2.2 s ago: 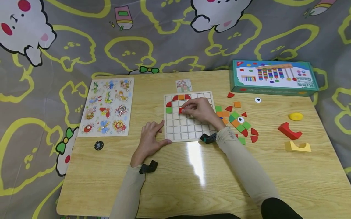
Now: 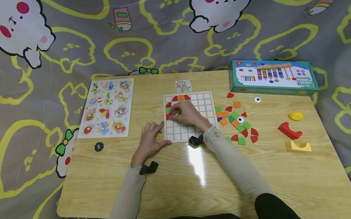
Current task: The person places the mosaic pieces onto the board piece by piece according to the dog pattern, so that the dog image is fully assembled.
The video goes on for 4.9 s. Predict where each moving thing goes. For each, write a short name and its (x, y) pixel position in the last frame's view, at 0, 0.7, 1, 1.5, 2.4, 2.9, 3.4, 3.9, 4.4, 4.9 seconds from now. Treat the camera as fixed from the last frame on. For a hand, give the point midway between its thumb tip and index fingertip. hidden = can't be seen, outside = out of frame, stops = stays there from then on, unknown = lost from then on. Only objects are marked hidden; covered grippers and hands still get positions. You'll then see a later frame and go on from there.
white round eye tile: (241, 120) (241, 120) (241, 120) (241, 120) (239, 117) (238, 117) (240, 116) (238, 108) (227, 108) (215, 106)
right hand: (176, 116) (219, 106) (235, 108) (249, 115) (246, 115) (243, 116) (245, 115) (241, 109) (230, 108) (220, 106)

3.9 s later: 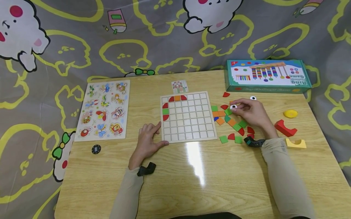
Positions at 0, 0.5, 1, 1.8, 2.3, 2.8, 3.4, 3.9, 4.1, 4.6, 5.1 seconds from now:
white round eye tile: (234, 107) (222, 107) (211, 105) (192, 102) (180, 102) (171, 104) stops
right hand: (236, 108) (226, 108) (216, 105) (197, 101) (185, 102) (176, 103) stops

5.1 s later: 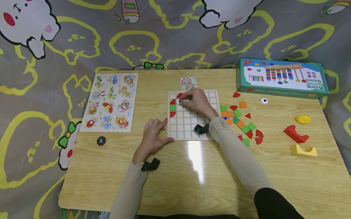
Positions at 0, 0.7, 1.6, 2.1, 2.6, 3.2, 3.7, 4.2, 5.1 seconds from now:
white round eye tile: (264, 101) (264, 101) (265, 100) (265, 100) (263, 100) (260, 100) (241, 95) (214, 93) (194, 101)
right hand: (185, 102) (185, 102) (237, 95) (272, 100) (267, 100) (264, 100) (246, 96) (219, 93) (199, 100)

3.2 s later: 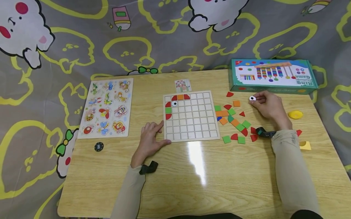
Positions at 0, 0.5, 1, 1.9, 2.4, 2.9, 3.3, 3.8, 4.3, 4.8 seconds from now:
white round eye tile: (252, 99) (233, 95) (207, 94) (188, 102) stops
right hand: (256, 99) (238, 95) (212, 93) (193, 101) (192, 102) (194, 100) (218, 97) (247, 104) (249, 113) (248, 112)

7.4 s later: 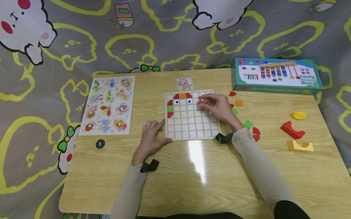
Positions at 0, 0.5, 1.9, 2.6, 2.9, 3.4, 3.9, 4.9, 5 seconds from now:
small red triangle tile: (200, 103) (189, 99) (183, 102) stops
red quarter-circle tile: (230, 106) (230, 106) (230, 106) (230, 106) (230, 106) (230, 106) (229, 107) (221, 100) (216, 101)
right hand: (205, 102) (193, 99) (188, 102) (190, 101) (205, 99) (242, 104) (236, 105) (225, 99) (221, 100)

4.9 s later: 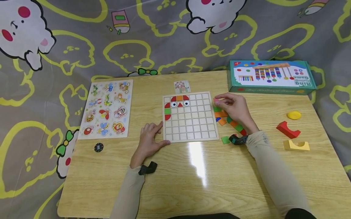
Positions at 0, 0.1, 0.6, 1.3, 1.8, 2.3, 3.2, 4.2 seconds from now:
red quarter-circle tile: (217, 101) (212, 103) (197, 104) (188, 109) stops
right hand: (221, 101) (217, 102) (202, 105) (192, 109) (192, 109) (193, 109) (229, 95) (228, 100)

